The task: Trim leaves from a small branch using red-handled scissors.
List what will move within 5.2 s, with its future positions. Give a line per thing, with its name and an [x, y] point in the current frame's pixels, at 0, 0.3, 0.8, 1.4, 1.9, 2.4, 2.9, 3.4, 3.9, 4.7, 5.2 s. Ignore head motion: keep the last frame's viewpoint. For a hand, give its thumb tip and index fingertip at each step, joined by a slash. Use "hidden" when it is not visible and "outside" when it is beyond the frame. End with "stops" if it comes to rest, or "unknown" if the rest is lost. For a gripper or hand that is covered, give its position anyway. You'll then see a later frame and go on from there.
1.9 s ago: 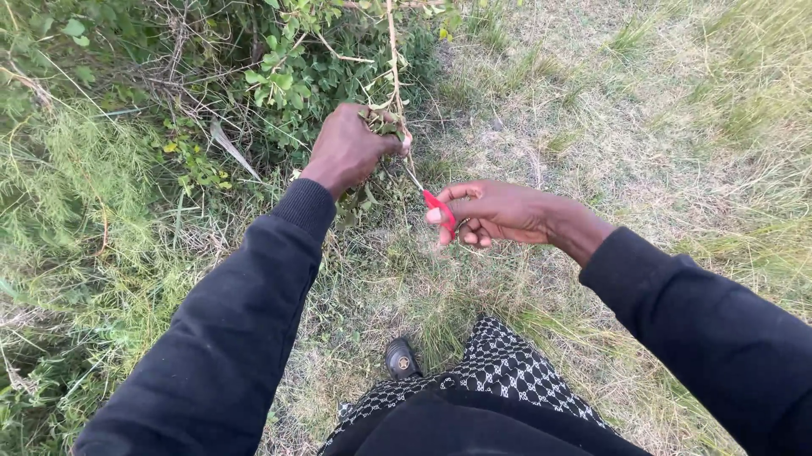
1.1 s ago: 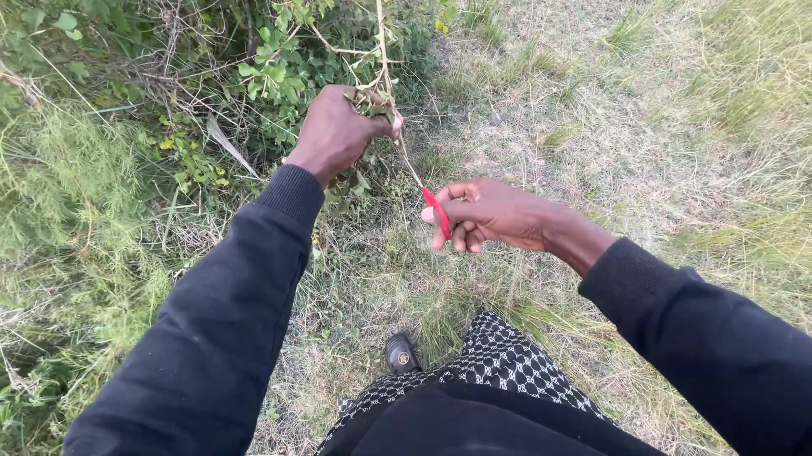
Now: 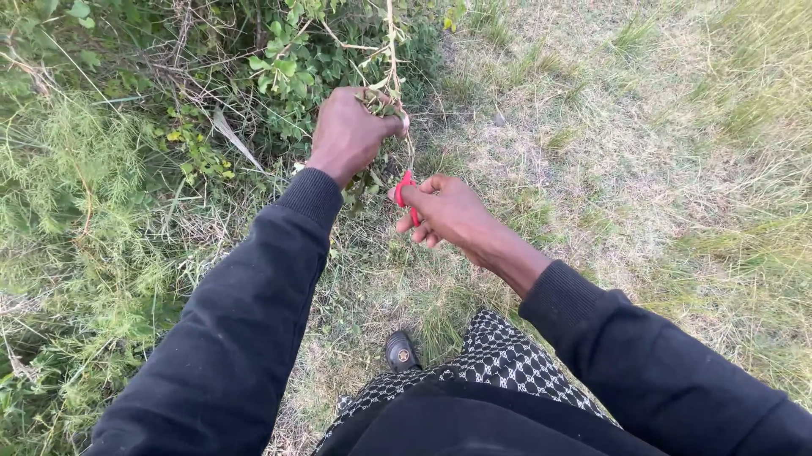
red-handled scissors: [406, 184] [409, 181] [412, 181] [412, 187] [411, 166] [407, 166] [412, 167] [415, 210] [431, 164] [396, 111] [386, 132]
thin woody branch: [393, 68] [396, 67] [393, 64] [393, 66] [398, 65] [394, 68] [391, 67] [380, 60] [346, 66] [320, 70] [339, 73]
bunch of leafy sprigs: [369, 158] [371, 157] [370, 158] [372, 156] [379, 146] [374, 155] [367, 159] [356, 181] [356, 192] [334, 202] [362, 207]
left hand: [399, 131]/[389, 110] [402, 132]/[387, 112] [398, 129]/[390, 112] [396, 123]/[391, 109] [401, 121]/[393, 104] [400, 124]/[385, 106] [400, 123]/[385, 107] [388, 111]/[389, 105] [358, 125]/[367, 117] [325, 136]/[338, 146] [346, 136]/[361, 141]
right hand: [398, 191]/[411, 205] [403, 194]/[408, 204] [402, 186]/[404, 206] [404, 200]/[412, 214] [402, 174]/[411, 191] [402, 184]/[409, 194] [404, 178]/[413, 193] [417, 233]/[422, 235] [435, 197]/[436, 189] [419, 137]/[393, 112] [382, 159]/[378, 143]

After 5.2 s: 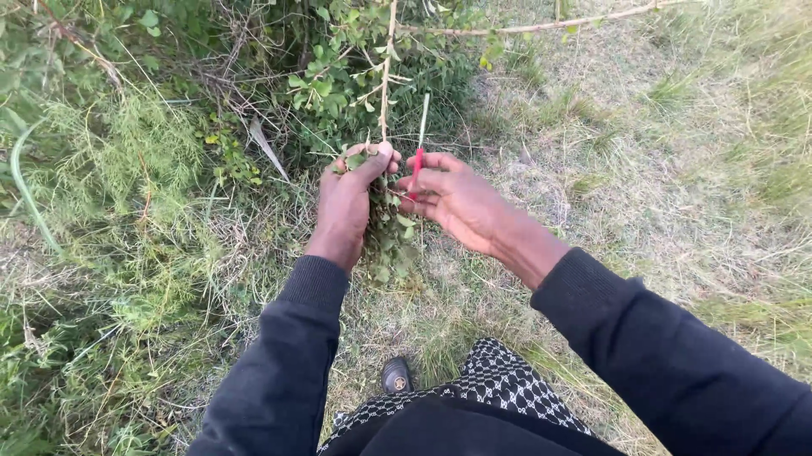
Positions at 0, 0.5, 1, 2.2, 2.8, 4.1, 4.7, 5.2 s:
red-handled scissors: [419, 155] [440, 104] [477, 121] [482, 132] [472, 161] [427, 117] [421, 105] [432, 104]
thin woody branch: [384, 96] [403, 99] [433, 112] [433, 67] [436, 79] [428, 81] [432, 70] [435, 68]
bunch of leafy sprigs: [387, 222] [405, 239] [376, 204] [395, 164] [402, 197] [392, 201] [387, 203] [383, 198]
left hand: [381, 153]/[395, 160] [405, 168]/[414, 169] [385, 132]/[390, 128] [421, 81]/[440, 76] [428, 139]/[431, 134] [414, 144]/[418, 142] [413, 145]/[420, 141] [420, 140]/[420, 141]
right hand: [412, 179]/[410, 164] [405, 134]/[414, 111] [441, 146]/[455, 130] [425, 151]/[444, 138] [434, 174]/[444, 167] [423, 140]/[421, 149] [413, 123]/[412, 139] [425, 125]/[422, 135]

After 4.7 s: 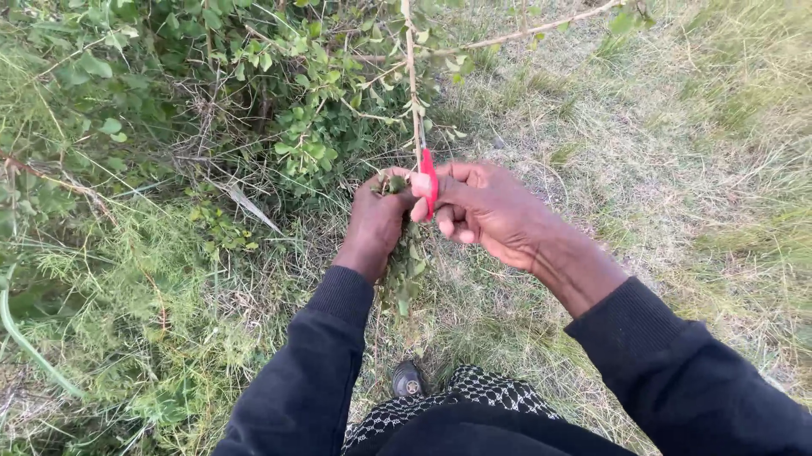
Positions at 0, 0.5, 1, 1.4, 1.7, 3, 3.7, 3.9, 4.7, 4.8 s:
red-handled scissors: [426, 160] [437, 156] [429, 152] [442, 154] [457, 170] [421, 183] [428, 162] [423, 165] [430, 99] [424, 96]
thin woody branch: [415, 111] [420, 112] [410, 108] [411, 106] [398, 107] [391, 125] [397, 123] [394, 124] [391, 115] [393, 114]
bunch of leafy sprigs: [406, 253] [403, 252] [392, 243] [399, 242] [390, 239] [375, 249] [377, 249] [375, 248] [403, 231] [406, 233]
left hand: [415, 189]/[421, 183] [424, 185]/[423, 184] [411, 177]/[411, 176] [410, 169]/[414, 164] [398, 170]/[406, 168] [388, 171]/[402, 185] [392, 169]/[406, 187] [387, 169]/[399, 182] [396, 153]/[385, 160] [397, 152]/[385, 161]
right hand: [426, 181]/[424, 193] [439, 180]/[433, 186] [427, 183]/[419, 189] [431, 190]/[431, 189] [458, 186]/[434, 202] [428, 209]/[415, 211] [464, 157]/[420, 191] [435, 182]/[411, 191] [403, 138]/[425, 112] [408, 140]/[425, 112]

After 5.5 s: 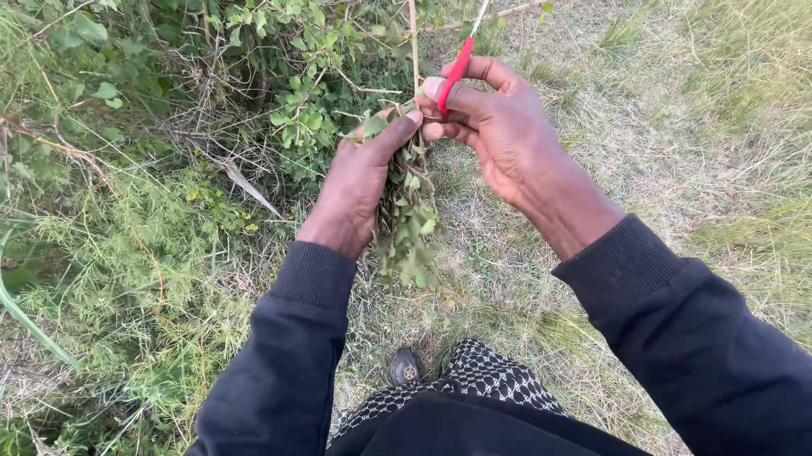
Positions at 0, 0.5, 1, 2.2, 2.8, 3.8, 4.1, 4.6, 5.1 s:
red-handled scissors: [464, 53] [457, 148] [413, 142] [427, 130] [399, 84] [425, 61] [430, 81] [439, 126] [446, 130]
thin woody branch: [416, 79] [400, 88] [415, 85] [397, 90] [411, 57] [406, 100] [410, 108] [420, 98] [421, 88]
bunch of leafy sprigs: [406, 203] [402, 214] [420, 228] [403, 220] [417, 232] [412, 230] [415, 234] [417, 250] [421, 249]
left hand: [412, 119]/[423, 114] [397, 132]/[408, 144] [405, 148]/[419, 144] [395, 142]/[405, 135] [422, 168]/[431, 138] [409, 174]/[417, 162] [410, 187]/[410, 174] [420, 201]/[419, 190] [424, 198]/[429, 191]
right hand: [437, 87]/[444, 72] [460, 163]/[426, 176] [418, 150]/[396, 172] [426, 181]/[401, 160] [397, 92]/[382, 127] [442, 98]/[458, 48] [452, 121]/[462, 71] [452, 162]/[459, 107] [461, 147]/[471, 131]

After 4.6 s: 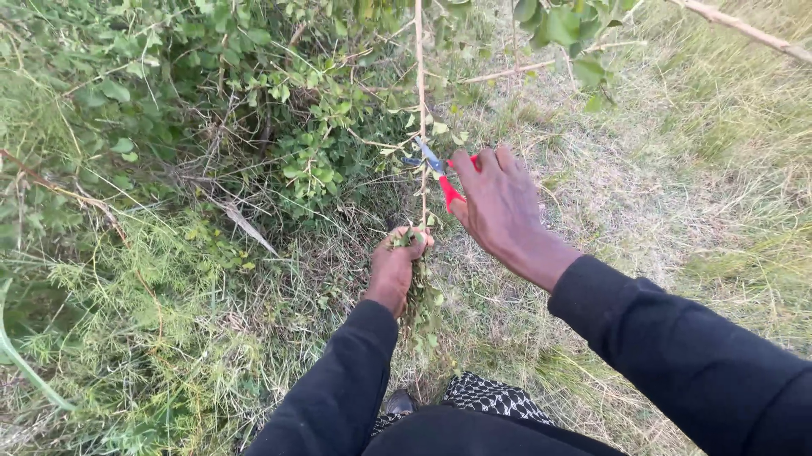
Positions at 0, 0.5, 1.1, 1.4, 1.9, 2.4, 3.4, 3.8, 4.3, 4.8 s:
thin woody branch: [422, 146] [423, 137] [421, 140] [425, 127] [432, 126] [427, 137] [440, 134] [434, 136] [433, 123] [439, 128]
bunch of leafy sprigs: [420, 289] [423, 288] [426, 290] [431, 289] [428, 276] [420, 294] [433, 302] [432, 293] stops
left hand: [422, 241]/[421, 230] [426, 238]/[431, 232] [431, 243]/[433, 232] [439, 236]/[438, 226] [426, 228]/[416, 212] [423, 247]/[420, 237] [438, 252]/[436, 244] [435, 246]/[425, 229] [432, 242]/[432, 234] [436, 247]/[426, 225]
right hand: [454, 206]/[460, 157] [462, 192]/[471, 177] [460, 193]/[468, 174] [445, 198]/[461, 159] [441, 200]/[447, 179] [439, 182]/[427, 214] [446, 158]/[438, 189] [440, 212]/[441, 210] [451, 177]/[432, 189] [426, 211]/[425, 198]

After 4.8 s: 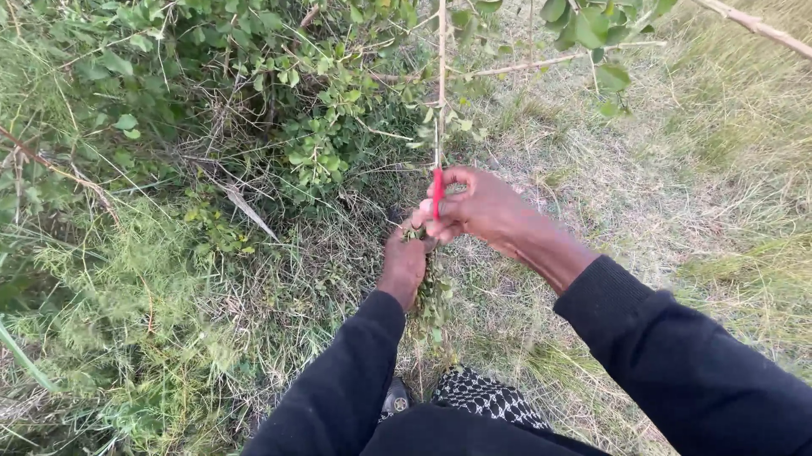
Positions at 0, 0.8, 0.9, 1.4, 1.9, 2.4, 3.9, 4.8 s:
red-handled scissors: [438, 175] [442, 208] [440, 221] [437, 189] [430, 185] [443, 177] [450, 185] [447, 214]
thin woody branch: [441, 120] [447, 141] [445, 142] [451, 142] [445, 144] [443, 138] [433, 135] [435, 135]
bunch of leafy sprigs: [431, 285] [432, 295] [428, 292] [434, 293] [437, 295] [435, 288] [431, 287] [435, 265]
left hand: [433, 240]/[423, 218] [432, 251]/[427, 226] [425, 245]/[428, 227] [431, 249]/[426, 220] [428, 248]/[420, 225] [433, 241]/[429, 226] [425, 237]/[427, 230] [436, 207]/[441, 199]
right hand: [426, 204]/[425, 191] [431, 231]/[437, 212] [433, 247]/[436, 228] [428, 184]/[423, 212] [420, 205]/[419, 209] [433, 185]/[434, 199] [446, 210]/[444, 214] [440, 243]/[442, 225]

